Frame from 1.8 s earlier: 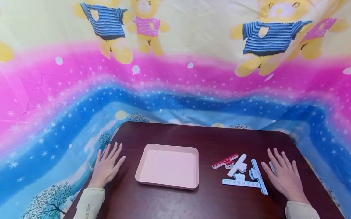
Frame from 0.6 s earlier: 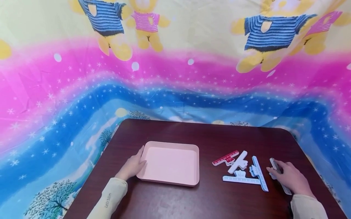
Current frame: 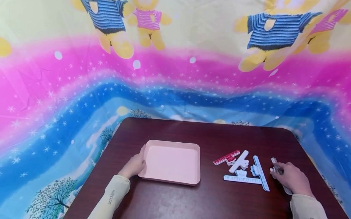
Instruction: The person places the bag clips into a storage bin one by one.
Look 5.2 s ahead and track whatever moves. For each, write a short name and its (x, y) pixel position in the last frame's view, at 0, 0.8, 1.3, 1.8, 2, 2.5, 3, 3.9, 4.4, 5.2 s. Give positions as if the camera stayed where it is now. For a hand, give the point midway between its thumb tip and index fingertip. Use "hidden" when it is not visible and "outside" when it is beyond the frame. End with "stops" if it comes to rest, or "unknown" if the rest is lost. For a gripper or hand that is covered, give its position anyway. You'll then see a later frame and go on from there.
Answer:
pale yellow bag clip: (279, 172) (279, 174) (280, 171) (274, 164) (272, 162) (270, 159) (267, 157) (261, 154) stops
right hand: (276, 171) (285, 170) (286, 167) (282, 160) (281, 158) (277, 157) unknown

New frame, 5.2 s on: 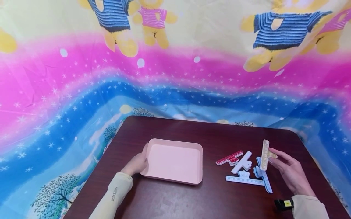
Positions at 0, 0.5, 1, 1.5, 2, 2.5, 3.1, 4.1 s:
pale yellow bag clip: (265, 155) (268, 158) (267, 158) (261, 157) (256, 154) (249, 153) (230, 151) (206, 147)
pink storage tray: (173, 161) (173, 161) (173, 161) (176, 161) (178, 162) (179, 162) stops
left hand: (148, 152) (148, 152) (149, 151) (151, 151) (153, 152) (155, 152) (156, 152) (157, 149)
right hand: (272, 154) (275, 152) (272, 152) (266, 153) (262, 151) (255, 150) (237, 149) (212, 146)

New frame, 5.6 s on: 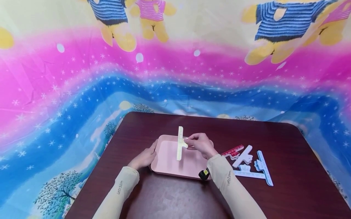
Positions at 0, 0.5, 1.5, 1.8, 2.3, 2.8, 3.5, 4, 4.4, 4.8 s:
pale yellow bag clip: (180, 143) (174, 144) (168, 150) (168, 151) (167, 151) (166, 151) (165, 152) (163, 153) stops
right hand: (187, 141) (180, 142) (174, 148) (173, 149) (172, 148) (172, 149) (171, 150) (169, 151) stops

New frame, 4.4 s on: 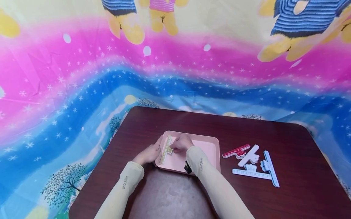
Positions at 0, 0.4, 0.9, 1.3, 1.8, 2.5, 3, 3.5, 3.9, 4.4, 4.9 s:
red bag clip: (236, 151) (236, 151) (236, 151) (236, 151) (236, 151) (236, 151) (236, 152) (236, 152) (236, 148) (240, 141) (240, 140)
right hand: (173, 148) (173, 148) (174, 147) (186, 141) (224, 140) (244, 146) (243, 154) (243, 154) (244, 150) (245, 143) (247, 141)

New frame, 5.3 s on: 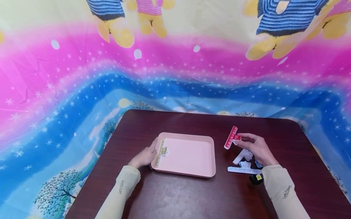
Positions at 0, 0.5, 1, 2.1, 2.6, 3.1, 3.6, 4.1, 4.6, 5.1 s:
red bag clip: (232, 138) (227, 141) (219, 141) (196, 142) (189, 142) (181, 143) (175, 145) (171, 147) (171, 148) (171, 151)
right hand: (239, 138) (234, 140) (226, 141) (202, 142) (194, 142) (187, 143) (180, 145) (176, 147) (177, 150) (176, 152)

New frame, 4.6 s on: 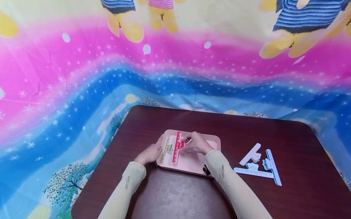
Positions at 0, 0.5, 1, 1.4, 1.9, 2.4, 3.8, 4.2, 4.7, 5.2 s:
right hand: (183, 148) (182, 151) (182, 151) (182, 151) (182, 152) (182, 152) (192, 147) (214, 147) (250, 152) (262, 157)

